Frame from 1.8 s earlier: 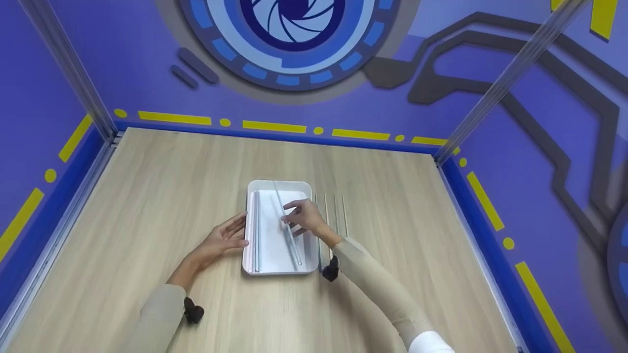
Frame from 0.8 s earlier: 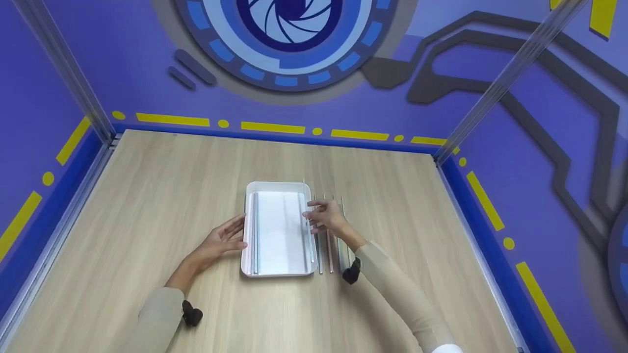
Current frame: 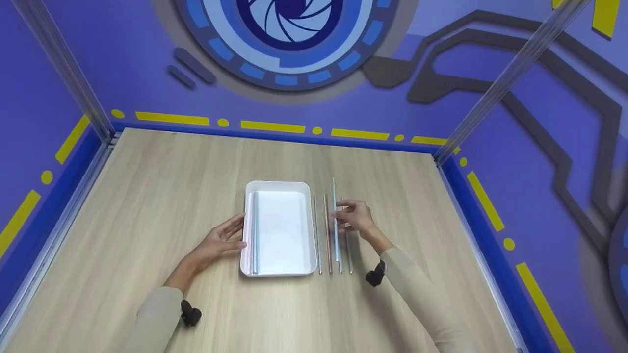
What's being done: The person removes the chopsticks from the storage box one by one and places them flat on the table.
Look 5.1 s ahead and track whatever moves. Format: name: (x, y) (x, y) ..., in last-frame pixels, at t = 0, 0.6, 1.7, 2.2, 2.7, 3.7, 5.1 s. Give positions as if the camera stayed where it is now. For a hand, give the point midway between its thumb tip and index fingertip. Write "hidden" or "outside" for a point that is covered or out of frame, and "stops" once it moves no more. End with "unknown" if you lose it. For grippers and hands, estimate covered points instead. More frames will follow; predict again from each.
light blue chopstick: (336, 219) (353, 226) (356, 235) stops
right hand: (337, 213) (355, 220) (357, 229) (356, 228) (358, 226) (290, 224) (270, 233)

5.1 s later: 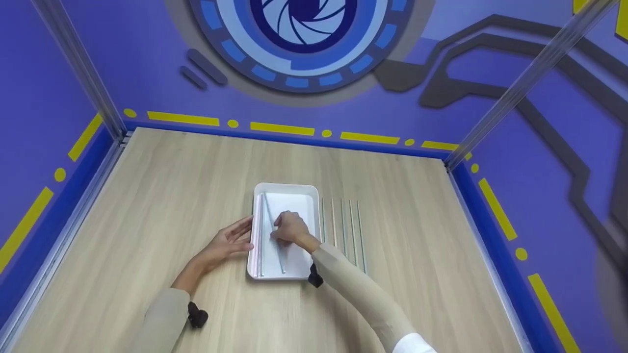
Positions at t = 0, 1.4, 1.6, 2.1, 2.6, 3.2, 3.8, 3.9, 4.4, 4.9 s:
blue chopstick: (274, 232) (290, 226) (296, 225) (311, 224) (330, 221) (358, 227) (371, 237) stops
right hand: (278, 236) (292, 225) (298, 223) (313, 222) (334, 221) (361, 224) (375, 233) stops

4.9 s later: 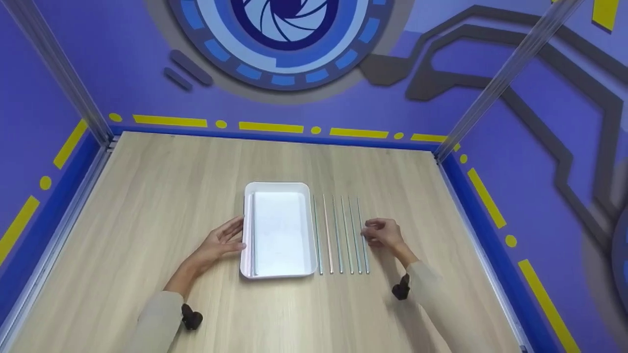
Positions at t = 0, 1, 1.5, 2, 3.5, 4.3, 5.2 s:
pale green chopstick: (255, 233) (255, 233) (255, 233) (257, 235) (284, 223) (309, 222) (341, 221)
right hand: (369, 230) (288, 215) (266, 226) (263, 230) (284, 225) (309, 223) (344, 221)

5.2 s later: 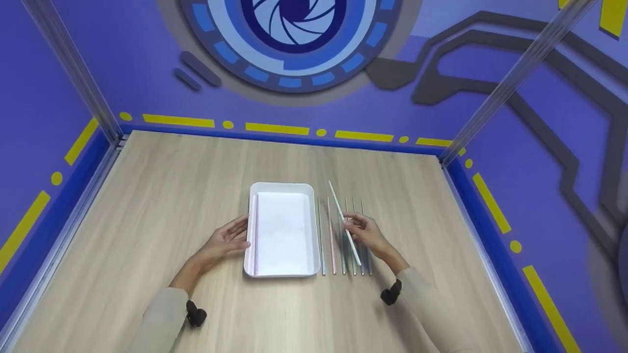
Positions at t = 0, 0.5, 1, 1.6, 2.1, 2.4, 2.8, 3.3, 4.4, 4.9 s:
pale green chopstick: (344, 223) (372, 222) (381, 232) (378, 238) stops
purple chopstick: (256, 233) (256, 233) (256, 233) (256, 233) (256, 233) (256, 233) (256, 233) (256, 233) (262, 234) (272, 233)
right hand: (347, 223) (373, 223) (382, 231) (379, 236) (379, 236) (372, 224) (341, 210) (291, 215) (266, 234) (275, 234)

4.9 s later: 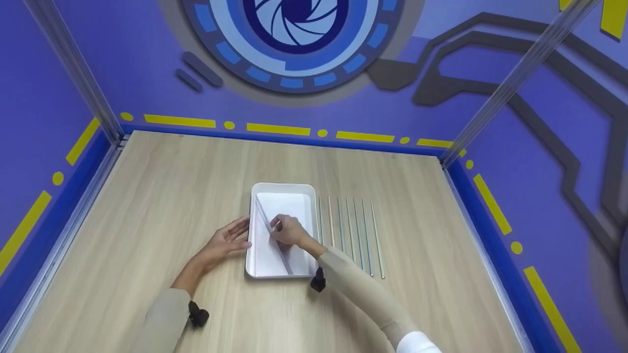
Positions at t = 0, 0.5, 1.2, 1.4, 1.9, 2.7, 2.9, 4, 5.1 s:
purple chopstick: (273, 233) (278, 231) (294, 228) (299, 227) (319, 228) (351, 229) (359, 231) (389, 240) (388, 241)
right hand: (276, 234) (278, 230) (295, 224) (300, 225) (319, 224) (353, 227) (361, 229) (392, 236) (390, 238)

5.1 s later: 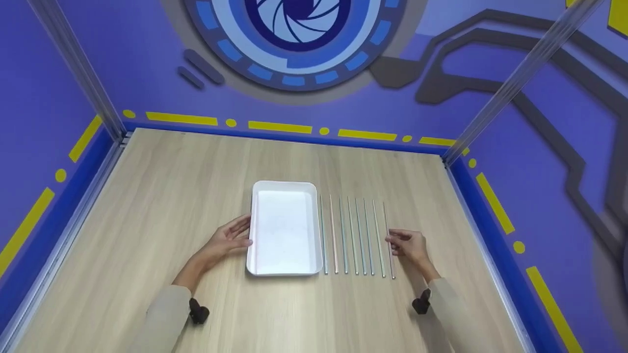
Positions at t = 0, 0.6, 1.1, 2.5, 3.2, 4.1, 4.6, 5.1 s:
pink chopstick: (257, 232) (257, 232) (257, 232) (258, 232) (286, 228) (293, 228) (299, 228) (309, 229)
right hand: (391, 237) (372, 219) (321, 209) (264, 229) (289, 227) (292, 223) (298, 219) (308, 218)

